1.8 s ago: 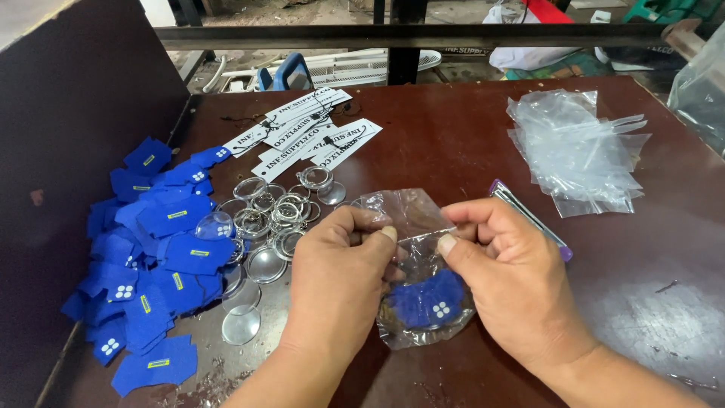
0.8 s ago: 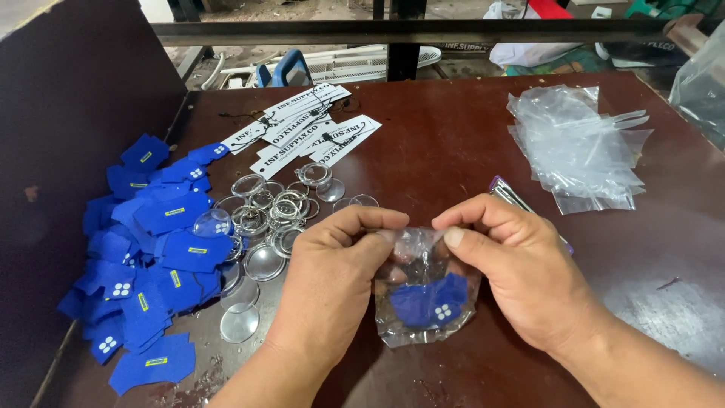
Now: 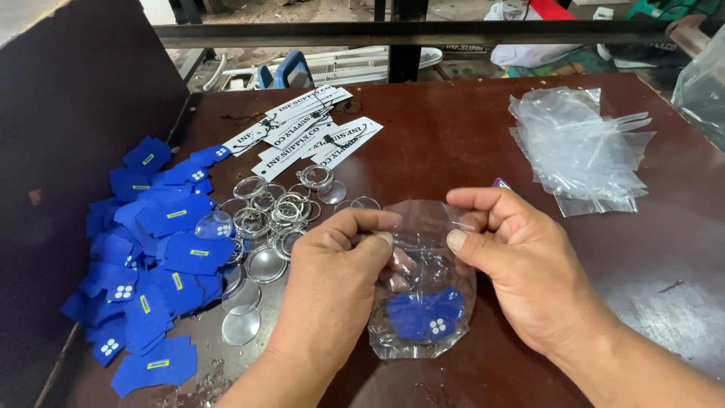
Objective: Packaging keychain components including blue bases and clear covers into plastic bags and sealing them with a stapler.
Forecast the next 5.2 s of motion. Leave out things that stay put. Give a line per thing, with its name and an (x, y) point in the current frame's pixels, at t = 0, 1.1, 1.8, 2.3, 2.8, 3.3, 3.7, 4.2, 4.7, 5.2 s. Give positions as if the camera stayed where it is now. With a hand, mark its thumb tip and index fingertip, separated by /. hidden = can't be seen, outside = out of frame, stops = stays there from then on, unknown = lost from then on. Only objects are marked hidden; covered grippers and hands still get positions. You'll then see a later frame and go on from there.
clear plastic bag with keychain parts: (421, 281) (427, 275) (437, 259) (410, 238) (424, 251) (422, 257) (423, 270) (431, 276) (428, 278) (428, 291)
left hand: (384, 248)/(405, 228) (393, 228)/(401, 243) (419, 248)/(414, 221) (398, 222)/(436, 217) (406, 236)/(391, 214) (394, 225)/(375, 182) (392, 228)/(385, 229) (382, 231)/(392, 216) (376, 204)/(383, 232) (390, 239)/(397, 230)
right hand: (452, 240)/(447, 203) (449, 238)/(474, 182) (456, 229)/(453, 217) (447, 238)/(435, 208) (438, 226)/(433, 222) (446, 227)/(453, 201) (448, 224)/(443, 222) (449, 230)/(438, 218) (444, 236)/(432, 222) (438, 253)/(428, 208)

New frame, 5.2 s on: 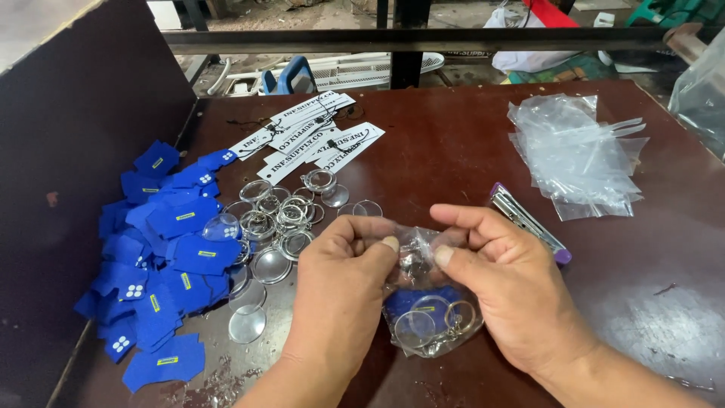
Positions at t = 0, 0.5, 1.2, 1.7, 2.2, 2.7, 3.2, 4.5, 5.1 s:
clear plastic bag with keychain parts: (428, 292) (424, 287) (421, 295) (418, 283) (421, 290) (420, 287) (421, 289) (418, 280) (419, 287)
left hand: (392, 242)/(398, 233) (387, 228)/(393, 244) (380, 236)/(388, 222) (404, 224)/(377, 215) (401, 238)/(398, 234) (397, 227)/(393, 241) (404, 235)/(400, 253) (398, 241)/(396, 216) (383, 233)/(399, 224)
right hand: (439, 255)/(429, 212) (437, 245)/(427, 232) (437, 257)/(424, 239) (441, 257)/(418, 234) (453, 253)/(425, 235) (425, 264)/(414, 237) (440, 256)/(440, 254) (436, 260)/(421, 228) (439, 261)/(413, 243)

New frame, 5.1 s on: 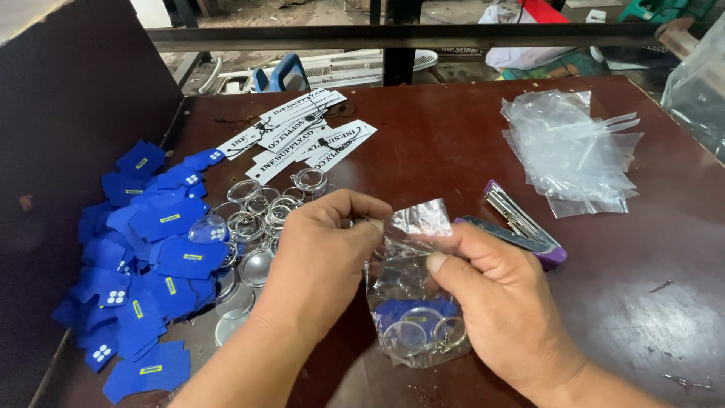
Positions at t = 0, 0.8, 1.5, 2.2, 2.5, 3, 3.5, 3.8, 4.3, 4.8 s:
clear plastic bag with keychain parts: (413, 287) (413, 259) (421, 271) (427, 279) (427, 280) (438, 290) (441, 286) stops
left hand: (376, 233)/(392, 222) (395, 188)/(387, 205) (411, 233)/(400, 237) (411, 252)/(409, 248) (409, 244)/(412, 238) (413, 248)/(426, 239) (424, 237)/(420, 245) (410, 234)/(412, 240) (407, 239)/(406, 246) (404, 248)/(420, 235)
right hand: (433, 260)/(407, 242) (448, 246)/(425, 224) (457, 236)/(435, 204) (426, 228)/(428, 235) (428, 229)/(423, 227) (463, 228)/(433, 233) (431, 247)/(421, 203) (442, 216)/(420, 223) (428, 242)/(414, 231) (444, 236)/(437, 227)

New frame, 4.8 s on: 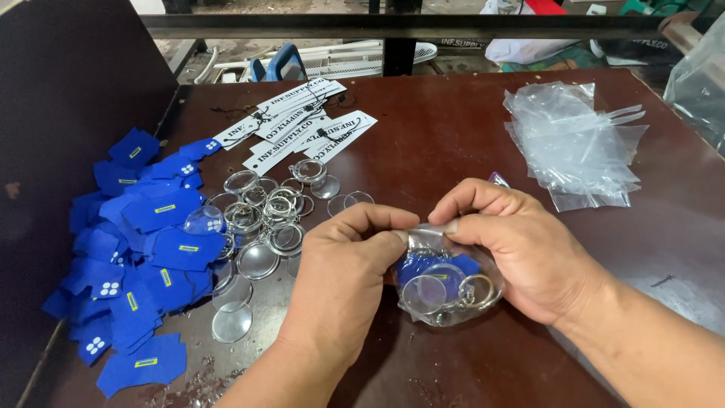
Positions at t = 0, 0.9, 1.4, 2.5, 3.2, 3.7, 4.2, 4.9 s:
clear plastic bag with keychain parts: (444, 278) (439, 277) (440, 277) (436, 285) (401, 231) (408, 242) (419, 257) (420, 259)
purple and silver stapler: (500, 180) (500, 180) (500, 180) (500, 180) (500, 180) (500, 180) (496, 221) (511, 198)
left hand: (404, 242)/(420, 228) (392, 238)/(413, 226) (420, 232)/(413, 231) (414, 235)/(413, 249) (362, 199)/(365, 205) (366, 204)/(368, 217) (388, 221)/(389, 233) (390, 222)/(390, 235)
right hand: (443, 229)/(437, 221) (448, 232)/(432, 228) (434, 236)/(433, 213) (430, 237)/(426, 242) (450, 218)/(435, 199) (496, 195)/(495, 169) (477, 234)/(488, 189) (493, 209)/(518, 161)

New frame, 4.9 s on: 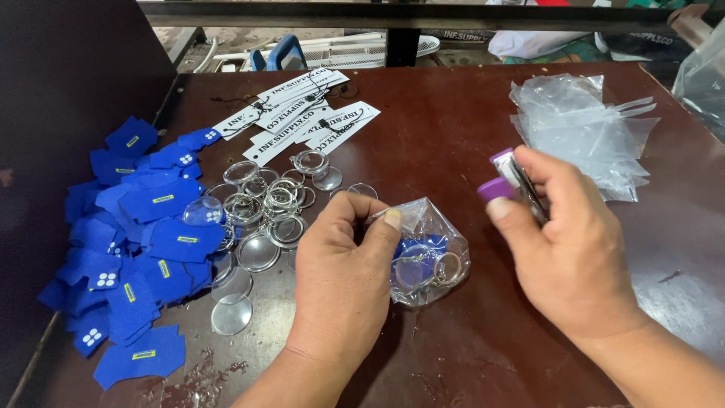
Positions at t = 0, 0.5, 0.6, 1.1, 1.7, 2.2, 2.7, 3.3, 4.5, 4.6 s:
clear plastic bag with keychain parts: (424, 253) (429, 254) (428, 255) (430, 259) (431, 261) stops
purple and silver stapler: (518, 192) (540, 218) (529, 218) (497, 209) (495, 191) (509, 211) (524, 204) (522, 199) (523, 187) (522, 187)
left hand: (393, 215)/(393, 228) (396, 217)/(397, 229) (395, 219)/(396, 231) (396, 222)/(399, 234) (400, 224)/(403, 236) (406, 225)/(406, 238) (401, 223)/(403, 237) (404, 223)/(406, 235) stops
right hand: (498, 202)/(525, 154) (560, 176)/(507, 189) (540, 178)/(491, 191) (504, 249)/(470, 175) (529, 209)/(505, 194) (541, 184)/(535, 195) (547, 160)/(540, 175) (550, 147)/(521, 171) (568, 132)/(510, 131) (567, 133)/(505, 138)

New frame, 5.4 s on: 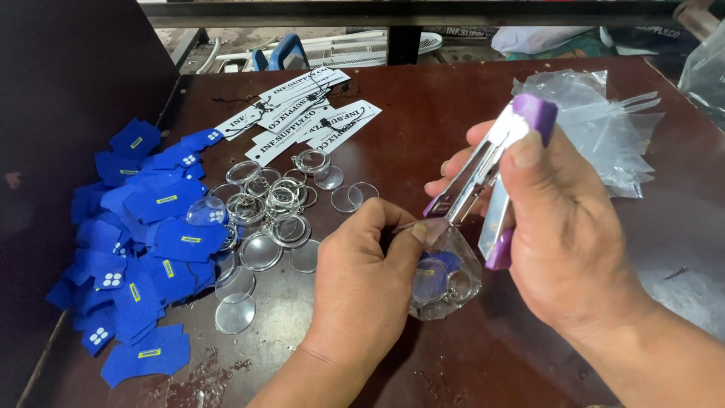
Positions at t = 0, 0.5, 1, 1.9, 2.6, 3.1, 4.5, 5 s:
clear plastic bag with keychain parts: (441, 270) (444, 273) (446, 276) (447, 273) (446, 276) (446, 287) (466, 268) (464, 261)
purple and silver stapler: (494, 176) (467, 189) (477, 174) (514, 182) (482, 199) (457, 201) (480, 170) (476, 166)
left hand: (434, 225)/(418, 244) (418, 236)/(418, 239) (423, 235)/(424, 246) (422, 233)/(422, 246) (424, 237)/(423, 246) (431, 244)/(421, 248) (437, 255)/(440, 226) (439, 259)/(442, 222)
right hand: (527, 143)/(471, 139) (490, 146)/(442, 155) (501, 127)/(460, 137) (575, 136)/(491, 134) (516, 158)/(467, 154) (491, 139)/(441, 165) (510, 110)/(471, 156) (503, 104)/(470, 149)

